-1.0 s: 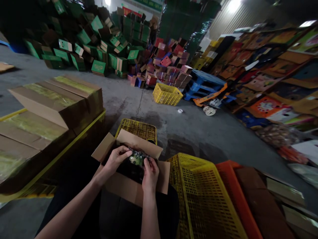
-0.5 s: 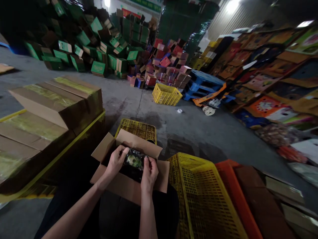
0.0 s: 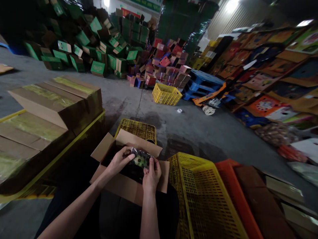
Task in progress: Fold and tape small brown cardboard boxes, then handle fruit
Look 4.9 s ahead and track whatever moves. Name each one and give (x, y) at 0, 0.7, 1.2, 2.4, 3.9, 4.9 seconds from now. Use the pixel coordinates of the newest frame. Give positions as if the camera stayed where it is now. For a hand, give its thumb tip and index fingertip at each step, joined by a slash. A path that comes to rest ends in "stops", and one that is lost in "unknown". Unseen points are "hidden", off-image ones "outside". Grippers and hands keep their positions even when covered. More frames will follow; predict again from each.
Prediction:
plastic-wrapped green fruit: (141, 159) (140, 156) (137, 156) (124, 152) hidden hidden
left hand: (134, 153)/(135, 151) (133, 158)/(135, 150) (130, 152)/(127, 158) (123, 154)/(124, 149) (130, 152)/(132, 153) (132, 153)/(132, 157)
right hand: (152, 158)/(151, 159) (150, 157)/(146, 157) (147, 158)/(143, 161) (129, 169)/(127, 155) (143, 156)/(141, 155) (148, 157)/(144, 155)

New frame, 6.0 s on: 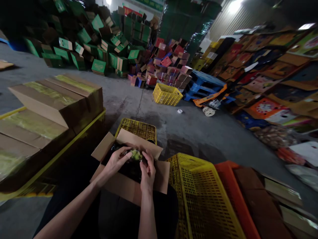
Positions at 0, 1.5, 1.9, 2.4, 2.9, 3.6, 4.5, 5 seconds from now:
plastic-wrapped green fruit: (136, 155) (135, 154) (136, 157) (134, 156) (133, 157) (130, 150) hidden hidden
left hand: (132, 152)/(133, 148) (134, 159)/(131, 148) (132, 154)/(132, 143) (131, 158)/(130, 142) (133, 161)/(132, 145) (130, 151)/(128, 144) (137, 166)/(139, 155) (133, 156)/(134, 150)
right hand: (142, 161)/(143, 153) (143, 161)/(143, 159) (142, 164)/(142, 164) (140, 160)/(142, 153) (144, 159)/(144, 155) (136, 163)/(132, 166) (147, 159)/(150, 155) (148, 158)/(148, 155)

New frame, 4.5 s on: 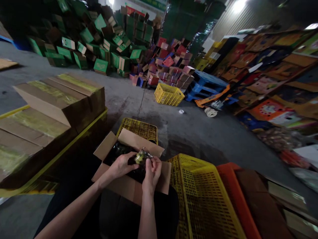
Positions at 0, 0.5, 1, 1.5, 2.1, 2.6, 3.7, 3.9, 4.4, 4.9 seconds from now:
plastic-wrapped yellow-green fruit: (142, 157) (140, 156) (140, 157) (137, 158) (136, 159) (138, 156) (138, 159) (140, 156) (137, 153) (131, 150)
left hand: (138, 166)/(141, 155) (135, 156)/(135, 150) (133, 153)/(133, 154) (132, 152)/(133, 152) (132, 152)/(133, 152) (132, 151)/(132, 152) (132, 152)/(133, 150) (133, 152)/(134, 147) (133, 154)/(135, 151) (131, 151)/(131, 141)
right hand: (149, 159)/(152, 155) (149, 158)/(150, 155) (150, 158)/(149, 159) (145, 161)/(143, 161) (144, 162)/(142, 162) (147, 158)/(147, 157) (145, 156)/(144, 157) (148, 158)/(148, 156) (144, 162)/(143, 161) (143, 164)/(140, 163)

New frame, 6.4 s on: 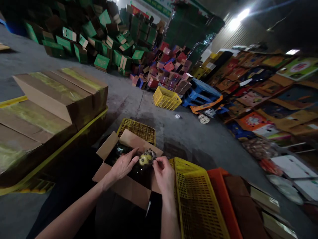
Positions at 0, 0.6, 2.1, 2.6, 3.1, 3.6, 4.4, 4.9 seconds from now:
plastic-wrapped yellow-green fruit: (146, 159) (142, 158) (141, 161) (141, 158) (141, 157) (139, 154) (139, 157) (136, 159)
left hand: (137, 157)/(140, 148) (139, 158)/(138, 149) (135, 155)/(134, 156) (138, 158)/(137, 151) (137, 159)/(138, 149) (136, 155)/(132, 141) (135, 154)/(135, 150) (131, 150)/(130, 152)
right hand: (155, 160)/(155, 161) (150, 158)/(148, 157) (151, 159)/(148, 159) (150, 161)/(150, 157) (150, 162)/(149, 159) (147, 165)/(145, 162) (146, 161)/(147, 157) (147, 160)/(145, 157)

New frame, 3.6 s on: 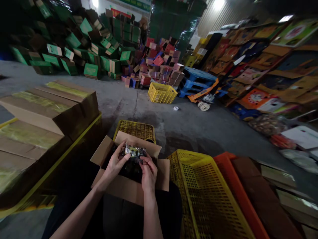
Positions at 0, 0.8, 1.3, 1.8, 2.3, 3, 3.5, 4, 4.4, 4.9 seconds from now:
plastic-wrapped yellow-green fruit: (134, 153) (134, 156) (132, 158) (135, 158) (134, 159) (134, 157) (135, 157) (135, 158) (138, 157) (138, 158)
left hand: (130, 154)/(126, 141) (128, 153)/(129, 149) (124, 149)/(124, 152) (132, 152)/(133, 148) (130, 153)/(131, 152) (135, 162)/(133, 151) (136, 164)/(136, 153) (136, 165)/(135, 153) (134, 160)/(134, 152) (135, 165)/(135, 147)
right hand: (144, 162)/(142, 159) (142, 159)/(143, 154) (143, 157)/(141, 155) (144, 158)/(143, 155) (141, 159)/(141, 155) (140, 159)/(142, 153) (145, 158)/(146, 153) (142, 159)/(143, 156) (146, 160)/(148, 153) (144, 161)/(146, 157)

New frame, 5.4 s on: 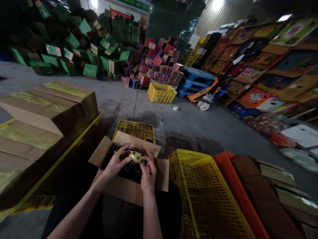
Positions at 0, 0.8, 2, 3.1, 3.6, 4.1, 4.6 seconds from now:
left hand: (132, 156)/(131, 145) (132, 158)/(130, 143) (129, 153)/(128, 156) (130, 153)/(131, 158) (131, 155)/(132, 158) (133, 157)/(135, 152) (133, 157)/(133, 152)
right hand: (142, 163)/(143, 158) (145, 158)/(146, 152) (145, 156)/(144, 154) (146, 157)/(144, 154) (147, 156)/(145, 154) (149, 156)/(146, 154) (142, 158)/(144, 151)

